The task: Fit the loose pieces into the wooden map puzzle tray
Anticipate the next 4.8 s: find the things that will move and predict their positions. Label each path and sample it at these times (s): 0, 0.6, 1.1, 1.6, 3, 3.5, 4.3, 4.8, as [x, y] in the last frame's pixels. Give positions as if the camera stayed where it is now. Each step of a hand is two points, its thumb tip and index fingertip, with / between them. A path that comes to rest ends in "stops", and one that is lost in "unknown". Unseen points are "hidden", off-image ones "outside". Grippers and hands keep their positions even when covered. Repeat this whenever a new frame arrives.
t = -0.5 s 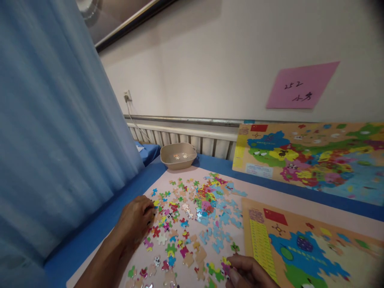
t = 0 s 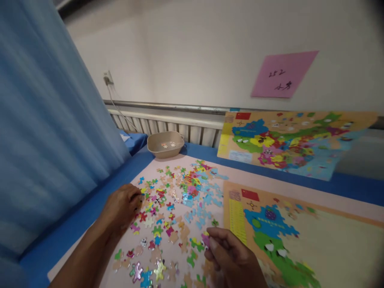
pink-purple puzzle piece: [206, 240] [207, 243] hidden hidden hidden hidden [221, 227] [220, 231]
left hand: [139, 196]/[142, 199] [142, 195]/[142, 200] [141, 195]/[143, 200] [142, 196]/[142, 199] [138, 193]/[141, 198] [142, 199]/[145, 203] [157, 213]/[159, 220] [152, 216]/[157, 221]

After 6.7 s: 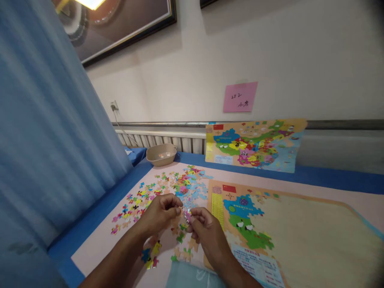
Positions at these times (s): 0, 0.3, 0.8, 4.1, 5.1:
right hand: [189, 214]/[188, 214] [190, 214]/[187, 210] [190, 217]/[185, 208] [183, 223]/[184, 215] [188, 223]/[185, 213]

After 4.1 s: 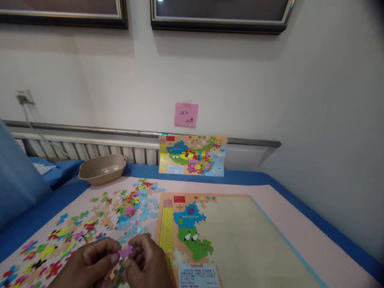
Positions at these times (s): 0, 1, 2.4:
right hand: [121, 261]/[125, 247] [126, 259]/[125, 246] [128, 266]/[123, 246]

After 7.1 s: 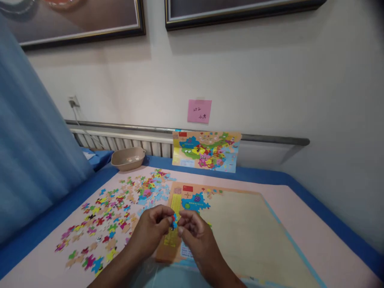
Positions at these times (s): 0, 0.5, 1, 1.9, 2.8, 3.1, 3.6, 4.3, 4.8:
blue puzzle piece with a red patch: [175, 220] [179, 222] [178, 224] [179, 226] [179, 227] [179, 227] [180, 226] [181, 225] [183, 222]
left hand: [176, 218]/[176, 216] [177, 220]/[178, 219] [179, 223]/[178, 220] [181, 225]/[177, 226] [180, 225]/[178, 228] [181, 225]/[178, 228] [181, 224]/[178, 223] [180, 229]/[178, 219] [180, 228]/[179, 225]
right hand: [181, 227]/[179, 216] [181, 230]/[178, 219] [182, 229]/[178, 221] [183, 238]/[177, 226] [183, 240]/[178, 227] [183, 241]/[179, 228] [183, 238]/[179, 226] [186, 234]/[181, 224] [185, 227]/[183, 220]

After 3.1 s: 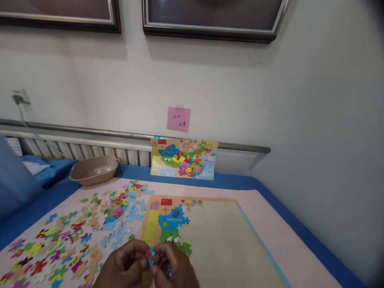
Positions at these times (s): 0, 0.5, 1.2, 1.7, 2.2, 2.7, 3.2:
blue puzzle piece with a red patch: [151, 256] [151, 255] [153, 253] [156, 249] [155, 251] [155, 251] [158, 247]
left hand: [152, 256]/[150, 258] [152, 254]/[149, 251] [151, 260]/[150, 245] [151, 259]/[150, 255] [150, 260]/[150, 260] [150, 260]/[152, 262] [151, 262]/[152, 257]
right hand: [155, 274]/[150, 256] [155, 270]/[150, 254] [158, 264]/[153, 251] [158, 256]/[155, 246] [157, 260]/[156, 249] [160, 262]/[156, 248] [160, 254]/[158, 246]

